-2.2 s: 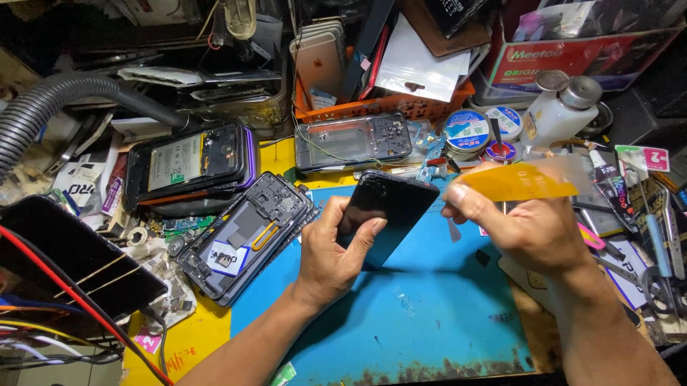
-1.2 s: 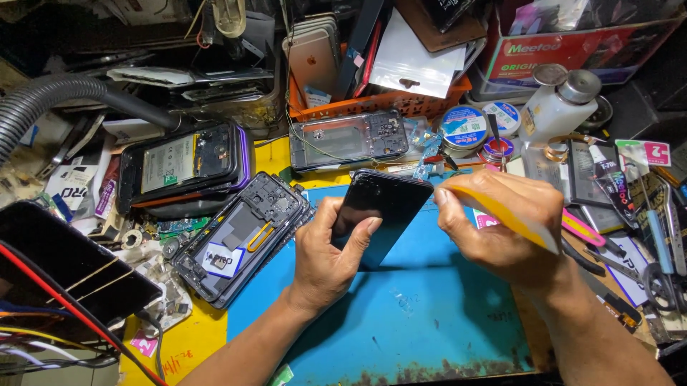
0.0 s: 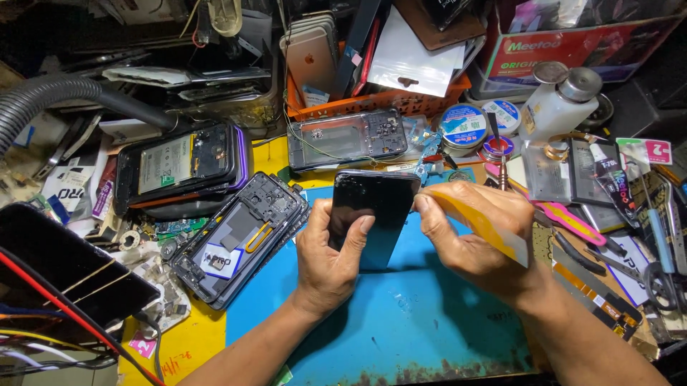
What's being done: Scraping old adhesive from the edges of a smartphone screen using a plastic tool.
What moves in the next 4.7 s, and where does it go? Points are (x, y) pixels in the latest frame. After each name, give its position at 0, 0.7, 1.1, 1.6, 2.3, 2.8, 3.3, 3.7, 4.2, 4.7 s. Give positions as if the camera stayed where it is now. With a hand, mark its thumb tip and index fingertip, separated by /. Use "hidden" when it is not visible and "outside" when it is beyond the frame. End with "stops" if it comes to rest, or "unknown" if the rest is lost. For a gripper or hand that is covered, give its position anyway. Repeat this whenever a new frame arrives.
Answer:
thin yellow plastic pry card: (476, 222) (422, 232) (415, 231) (443, 213) (426, 231) (427, 228) (458, 211) (475, 196) (465, 185) (466, 181)
left hand: (367, 221)/(360, 215) (353, 206)/(349, 205) (355, 206)/(352, 204) (361, 213)/(357, 211) (359, 209)/(354, 206) (363, 212)/(357, 211) (369, 219)/(360, 218) (366, 213)/(357, 210) (360, 207)/(356, 185) (357, 209)/(354, 184)
right hand: (425, 197)/(421, 202) (391, 231)/(404, 246) (390, 234)/(409, 252) (407, 210)/(408, 235) (393, 229)/(405, 246) (396, 235)/(402, 247) (416, 210)/(416, 229) (429, 195)/(431, 192) (424, 193)/(428, 168) (433, 188)/(433, 174)

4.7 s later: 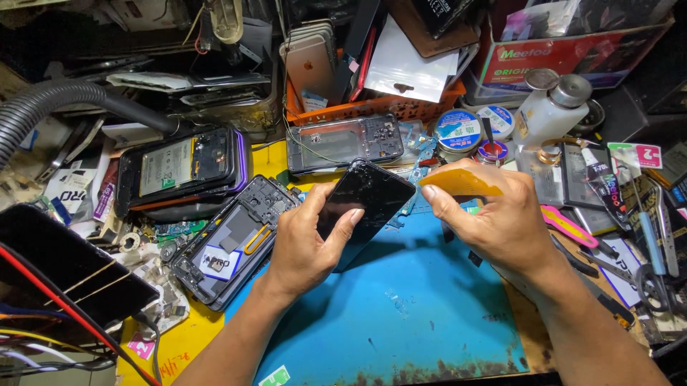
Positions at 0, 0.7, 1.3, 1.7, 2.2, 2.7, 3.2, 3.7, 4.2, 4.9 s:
black smartphone with cracked screen: (362, 211) (360, 211) (360, 210) (359, 210) (359, 211) (360, 214) (351, 223) (353, 213) (354, 214) (362, 210)
thin yellow plastic pry card: (460, 182) (452, 178) (442, 198) (429, 195) (417, 202) (427, 204) (433, 212) (426, 204) (427, 200) (434, 194)
left hand: (355, 210)/(351, 186) (353, 210)/(348, 190) (355, 214)/(344, 195) (356, 215)/(346, 195) (352, 211)/(347, 192) (354, 217)/(348, 199) (358, 232)/(355, 225) (363, 221)/(358, 209) (361, 218)/(357, 204) (368, 218)/(366, 197)
right hand: (428, 190)/(429, 176) (425, 190)/(425, 158) (434, 202)/(428, 200) (427, 191)/(427, 199) (414, 202)/(407, 204) (411, 210)/(406, 191) (405, 219)/(422, 227) (584, 204)/(576, 191) (526, 266)/(531, 244) (531, 272)/(532, 250)

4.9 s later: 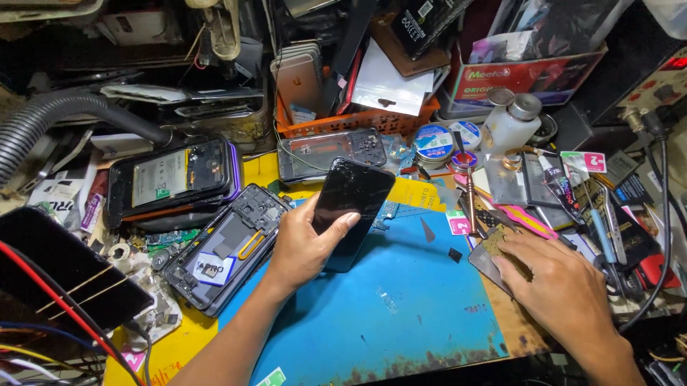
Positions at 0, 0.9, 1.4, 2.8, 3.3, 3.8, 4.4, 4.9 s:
black smartphone with cracked screen: (349, 211) (338, 201) stops
thin yellow plastic pry card: (413, 194) (391, 177) (396, 174) (392, 177) (384, 188) (381, 187) (377, 195) (381, 188)
left hand: (355, 217)/(351, 199) (345, 205)/(337, 187) (351, 210)/(343, 190) (345, 209)/(338, 189) stops
right hand: (502, 264)/(501, 245) (396, 181)/(390, 187) (404, 170)/(394, 179) (393, 178)/(383, 183) (379, 194)/(371, 196) (381, 186)/(375, 191) (377, 195)/(370, 200) (380, 188)/(372, 194)

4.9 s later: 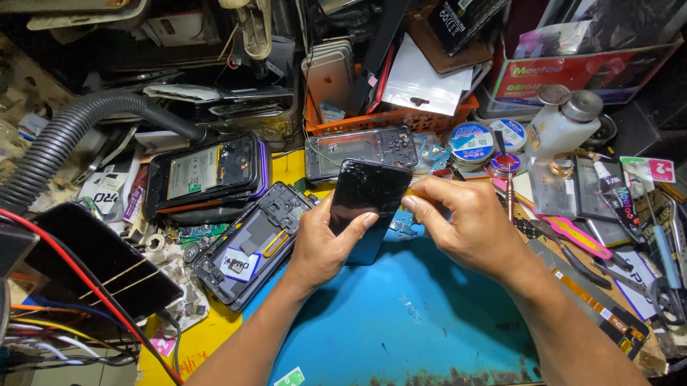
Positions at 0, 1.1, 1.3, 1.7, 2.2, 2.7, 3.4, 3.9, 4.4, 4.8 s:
thin yellow plastic pry card: (411, 195) (398, 204) (398, 204) (403, 194) (396, 218) (398, 212) (415, 193) (417, 191) (404, 202) (410, 196)
right hand: (410, 195)/(401, 201) (399, 210)/(392, 213) (399, 209)/(391, 212) (409, 191)/(400, 192) (393, 221)/(391, 226) (399, 212)/(396, 223) (423, 190)/(412, 193) (422, 195)/(414, 195) (404, 206)/(399, 214) (418, 196)/(412, 204)

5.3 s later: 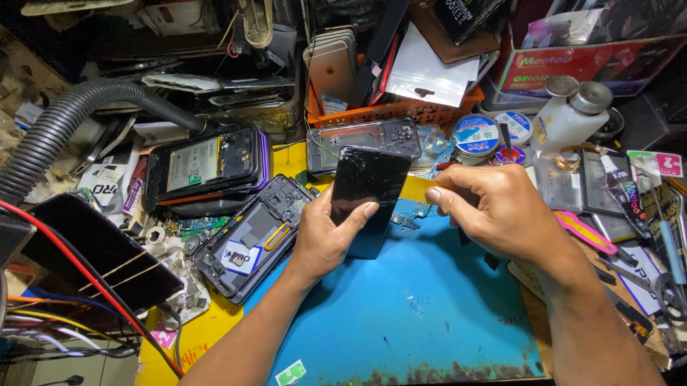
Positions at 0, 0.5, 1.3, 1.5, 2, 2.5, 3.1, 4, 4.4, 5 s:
black smartphone with cracked screen: (367, 199) (364, 199) (361, 197) (363, 201) (369, 205) (368, 208) (383, 198) (385, 199) (386, 201) (393, 206)
thin yellow plastic pry card: (421, 190) (414, 188) (413, 185) (414, 185) (415, 190) (418, 195) (439, 181) (444, 171) (441, 183) (452, 183)
left hand: (372, 206)/(368, 193) (373, 204)/(369, 189) (368, 200)/(367, 187) (372, 204)/(370, 189) (378, 207)/(375, 193) (378, 209)/(382, 196) (394, 230)/(403, 218) (384, 229)/(391, 231) (385, 232)/(391, 233) (393, 236)/(393, 243)
right hand: (438, 189)/(427, 193) (424, 189)/(417, 194) (429, 185)/(418, 187) (428, 186)/(418, 189) (414, 192)/(409, 198) (393, 208)/(395, 187) (409, 193)/(410, 175) (446, 169)/(436, 174) (442, 184)/(433, 187) (453, 188)/(446, 184)

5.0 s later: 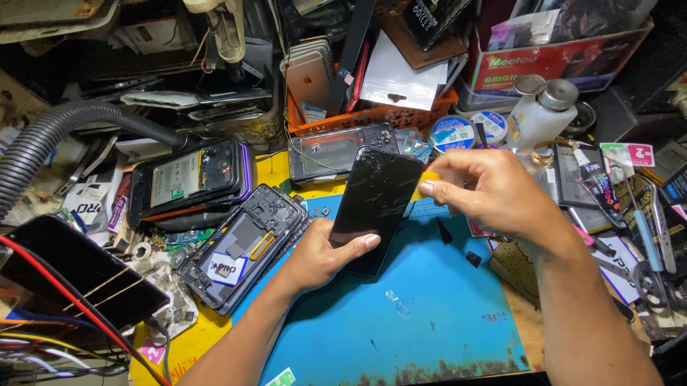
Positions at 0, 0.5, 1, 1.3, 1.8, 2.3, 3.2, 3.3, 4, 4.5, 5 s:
black smartphone with cracked screen: (374, 209) (378, 213) (378, 211) (369, 206) (371, 207) (380, 215) (399, 225) (398, 225) (401, 228) (398, 232) (401, 227)
thin yellow plastic pry card: (427, 183) (430, 175) (431, 172) (424, 175) (423, 182) (434, 173) (430, 169) (430, 172) (405, 182) (403, 185) (401, 188)
left hand: (374, 238)/(376, 246) (376, 245)/(357, 254) (374, 244)/(371, 247) (370, 236)/(359, 246) (369, 237)/(374, 237) (377, 250)/(347, 260) (388, 263)/(361, 275) stops
right hand: (428, 188)/(422, 185) (430, 165)/(428, 168) (436, 159)/(434, 163) (430, 180)/(435, 182) (418, 187)/(413, 187) (434, 165)/(437, 160) (414, 172)/(419, 166) (409, 175)/(416, 170) (407, 168)/(407, 171) (394, 186)/(389, 185) (405, 173)/(403, 171)

